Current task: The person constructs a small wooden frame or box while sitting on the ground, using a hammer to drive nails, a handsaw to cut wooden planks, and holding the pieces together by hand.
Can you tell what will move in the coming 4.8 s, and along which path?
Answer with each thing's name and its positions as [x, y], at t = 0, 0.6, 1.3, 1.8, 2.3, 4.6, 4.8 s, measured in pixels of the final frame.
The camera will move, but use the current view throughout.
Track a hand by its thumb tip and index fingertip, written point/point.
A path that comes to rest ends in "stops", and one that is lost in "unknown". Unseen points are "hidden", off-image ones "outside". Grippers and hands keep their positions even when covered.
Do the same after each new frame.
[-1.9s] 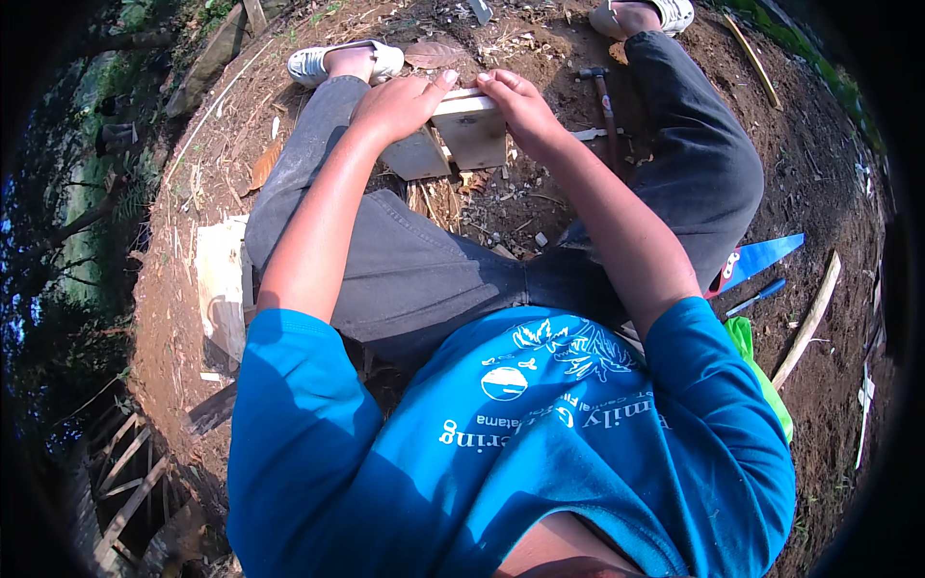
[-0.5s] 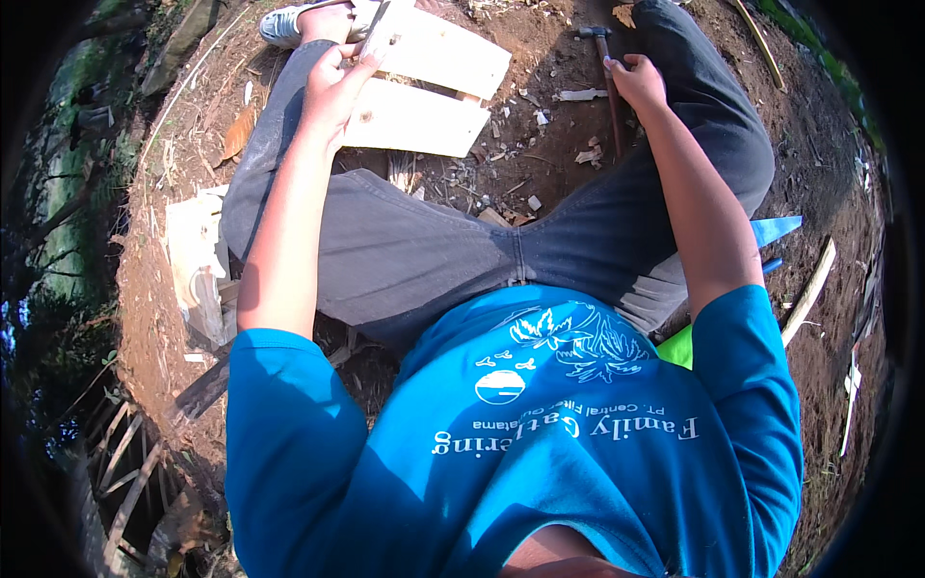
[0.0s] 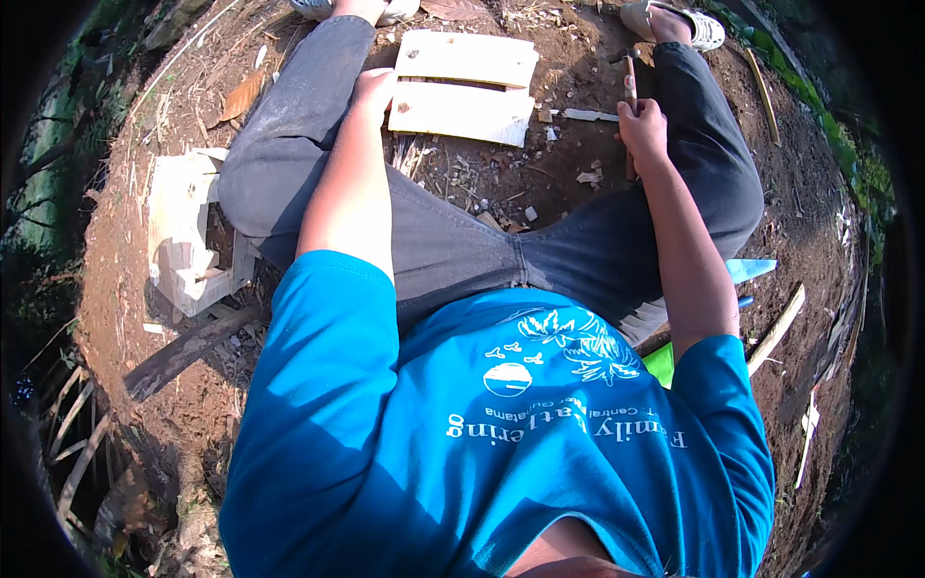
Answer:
small wooden plank assembly: [462, 87] [478, 79] [448, 88] [474, 85] [481, 70] [449, 94] [434, 90]
hammer with wooden handle: [630, 98] [445, 61] [415, 12] [455, 51] [566, 53] [767, 205] [763, 193]
left hand: [397, 75]/[399, 73] [397, 67]/[407, 63] [405, 70]/[410, 67] [391, 62]/[407, 70] [423, 25]/[433, 40] [450, 30]/[465, 29] [443, 27]/[454, 29]
right hand: [613, 99]/[622, 104] [459, 78]/[464, 73] [441, 41]/[440, 36] [462, 73]/[466, 74] [576, 90]/[557, 90] [751, 187]/[744, 192] [747, 171]/[741, 178]

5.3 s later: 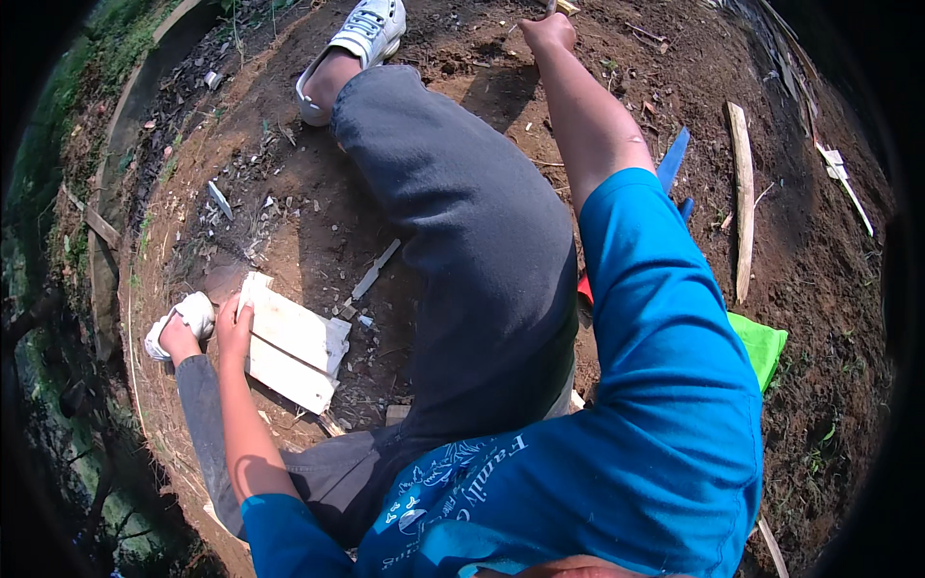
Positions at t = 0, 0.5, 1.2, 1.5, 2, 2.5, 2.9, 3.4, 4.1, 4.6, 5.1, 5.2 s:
small wooden plank assembly: [292, 344] [297, 350] [298, 339] [301, 339] [295, 346] [314, 375] [314, 373] [306, 384] [308, 391] [294, 395] stops
hammer with wooden handle: [551, 9] [544, 3] outside outside outside outside [291, 256] [316, 266] [296, 301] [275, 318] stops
left hand: [246, 305]/[243, 296] [256, 306]/[248, 300] [244, 315]/[231, 305] [270, 299]/[250, 291] [258, 299]/[242, 302] [296, 293]/[292, 310] [319, 322]/[280, 296] [330, 340]/[312, 305] [324, 344]/[292, 312] [305, 335]/[284, 319] [315, 328]/[291, 324] [311, 327]/[289, 324]
right hand: [517, 22]/[541, 26] [514, 24]/[538, 25] [520, 22]/[540, 17] [522, 25]/[540, 20] [531, 14]/[541, 14] outside [298, 296]/[301, 276] [308, 299]/[312, 283] [299, 330]/[305, 310] [301, 336]/[299, 322] stops

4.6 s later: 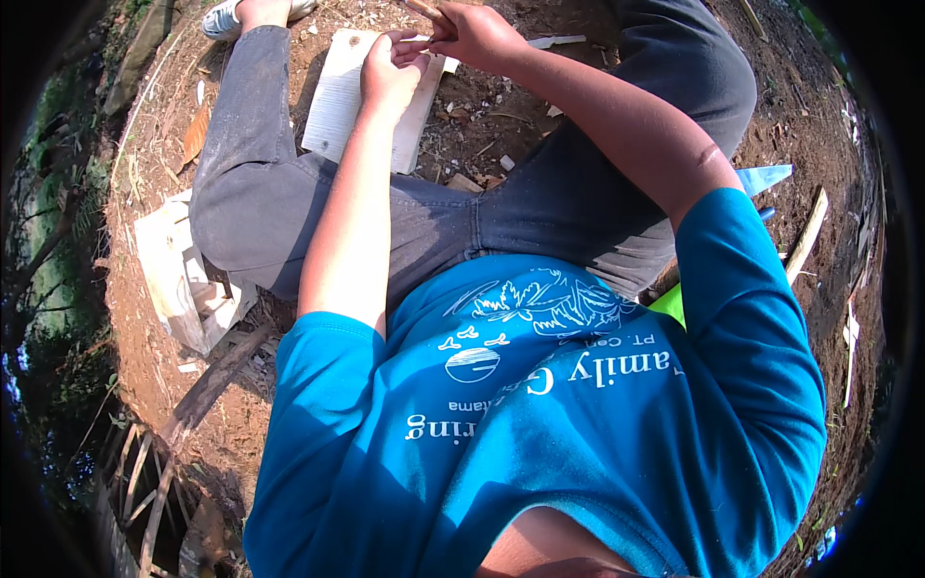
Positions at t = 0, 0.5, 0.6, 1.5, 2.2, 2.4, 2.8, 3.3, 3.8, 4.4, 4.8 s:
small wooden plank assembly: [364, 104] [364, 104] [364, 104] [364, 104] [364, 104] [364, 104] [364, 104] [364, 104] [381, 85] [374, 86] [386, 20]
hammer with wooden handle: [426, 12] [413, 11] [422, 8] [479, 28] [516, 38] [460, 53] [472, 39] [474, 48] [514, 20] [512, 1] outside
left hand: [428, 55]/[416, 31] [442, 57]/[416, 40] [437, 54]/[414, 39] [435, 53]/[412, 40] [435, 55]/[434, 47] [433, 54]/[431, 47] [431, 57]/[427, 51] [441, 54]/[437, 48] [449, 88]/[392, 32] [424, 120]/[366, 89] [401, 69]/[378, 17]
right hand: [434, 45]/[445, 32] [431, 47]/[445, 31] [434, 42]/[452, 30] [486, 53]/[494, 47] [502, 47]/[507, 47] [486, 74]/[499, 72] [490, 66]/[497, 59] [504, 79]/[515, 72] [516, 52]/[528, 60] [506, 26]/[511, 47] [518, 21]/[513, 16]

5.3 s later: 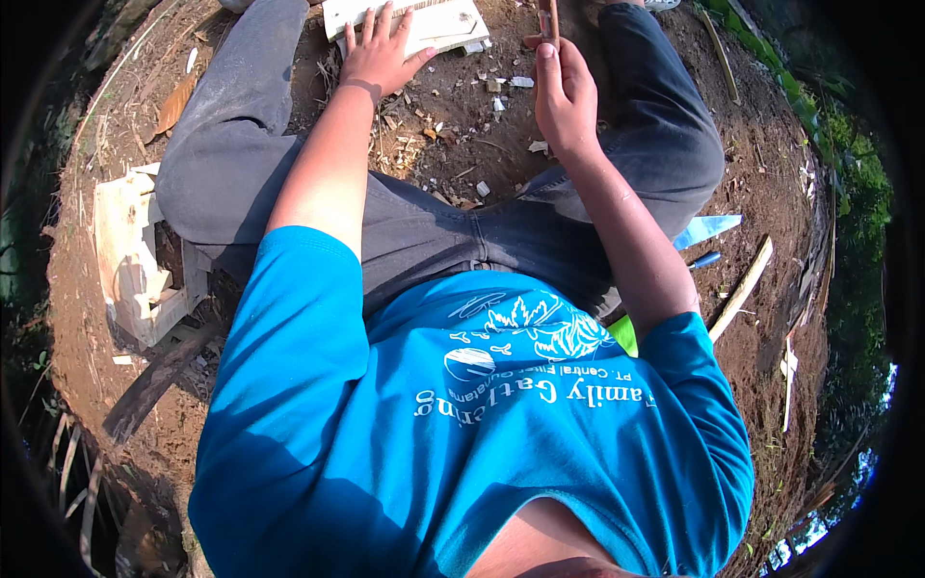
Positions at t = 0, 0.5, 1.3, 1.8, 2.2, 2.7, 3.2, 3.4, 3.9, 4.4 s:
small wooden plank assembly: [412, 23] [430, 25] [421, 20] [423, 20] [412, 27] [423, 24] [421, 23] [421, 22] [416, 29] [424, 24]
hammer with wooden handle: [552, 22] [632, 21] [564, 8] [570, 1] outside [592, 19] [539, 8] [559, 21] outside [590, 15]
left hand: [428, 54]/[409, 9] [444, 53]/[422, 11] [441, 51]/[417, 6] [443, 54]/[415, 10] [430, 81]/[405, 14] [433, 76]/[417, 9] unknown
right hand: [541, 49]/[529, 51] [609, 37]/[585, 34] [546, 45]/[545, 52] [558, 38]/[557, 47] [566, 26]/[556, 37] [561, 43]/[561, 48] [536, 47]/[539, 58] [534, 55]/[539, 62] [546, 39]/[552, 52] [561, 38]/[560, 49]

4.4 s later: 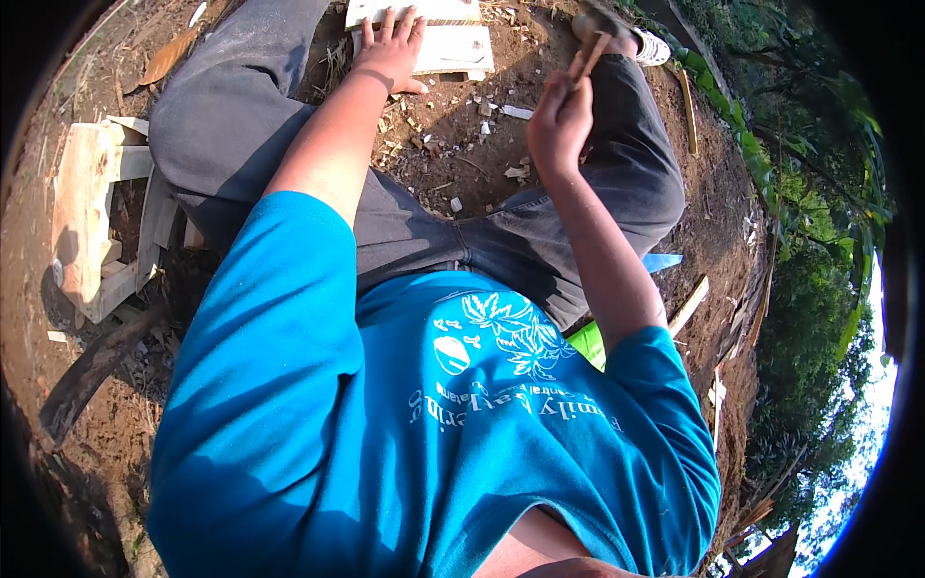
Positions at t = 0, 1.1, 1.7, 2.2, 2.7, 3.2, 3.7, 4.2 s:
hammer with wooden handle: [587, 61] [517, 77] [511, 90] [606, 49] [500, 79] [601, 60] [494, 93] [655, 66]
right hand: [556, 76]/[551, 86] [514, 107]/[520, 115] [506, 118]/[514, 123] [566, 68]/[554, 78] [498, 107]/[503, 116] [554, 72]/[538, 81] [497, 123]/[506, 127] [572, 74]/[558, 77]

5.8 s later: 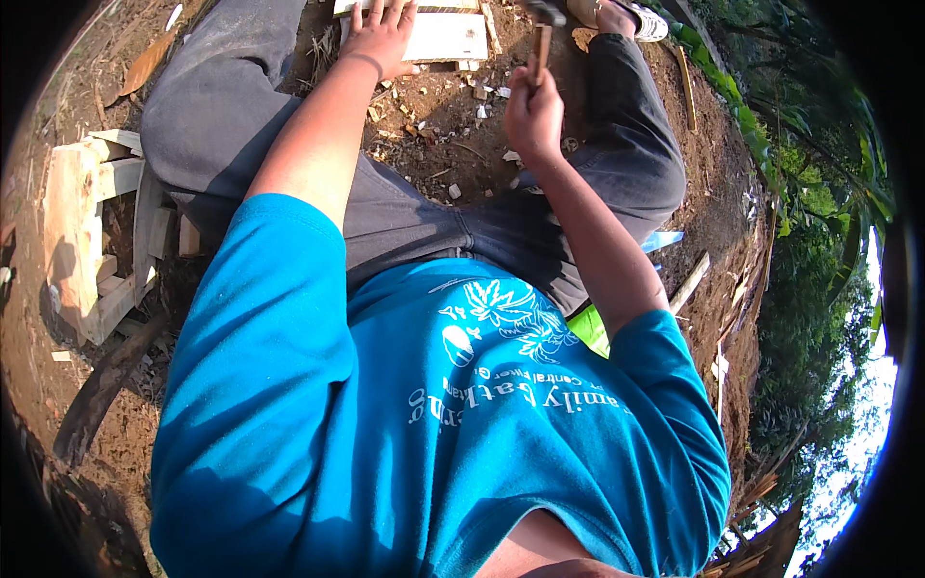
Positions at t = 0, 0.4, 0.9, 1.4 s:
hammer with wooden handle: [539, 52] [519, 42] [499, 73] [558, 52]

